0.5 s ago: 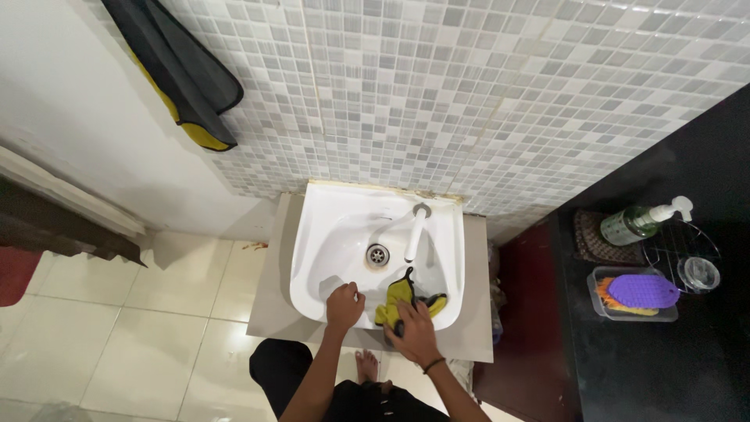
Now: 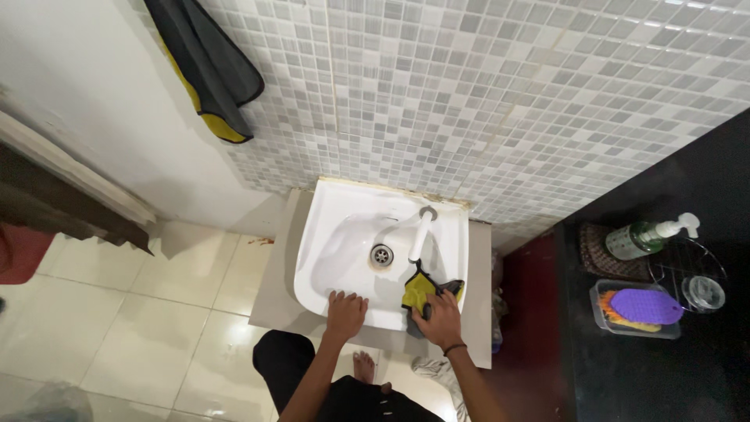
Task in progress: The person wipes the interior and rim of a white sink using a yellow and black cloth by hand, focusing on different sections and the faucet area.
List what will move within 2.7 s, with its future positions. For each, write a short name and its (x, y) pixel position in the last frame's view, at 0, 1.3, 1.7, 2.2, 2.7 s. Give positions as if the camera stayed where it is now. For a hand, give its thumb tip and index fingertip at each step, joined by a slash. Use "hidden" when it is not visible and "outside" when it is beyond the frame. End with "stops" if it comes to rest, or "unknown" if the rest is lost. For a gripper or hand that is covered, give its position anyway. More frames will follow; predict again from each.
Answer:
yellow and black cloth: (427, 298) (397, 301) (410, 286) (407, 288) (406, 297)
left hand: (366, 299)/(359, 307) (361, 299)/(357, 306) (372, 298)/(366, 299) (359, 302)/(348, 294) (358, 303)/(347, 295)
right hand: (414, 309)/(427, 296) (381, 311)/(394, 304) (394, 292)/(409, 292) (392, 294)/(405, 289) (394, 300)/(411, 306)

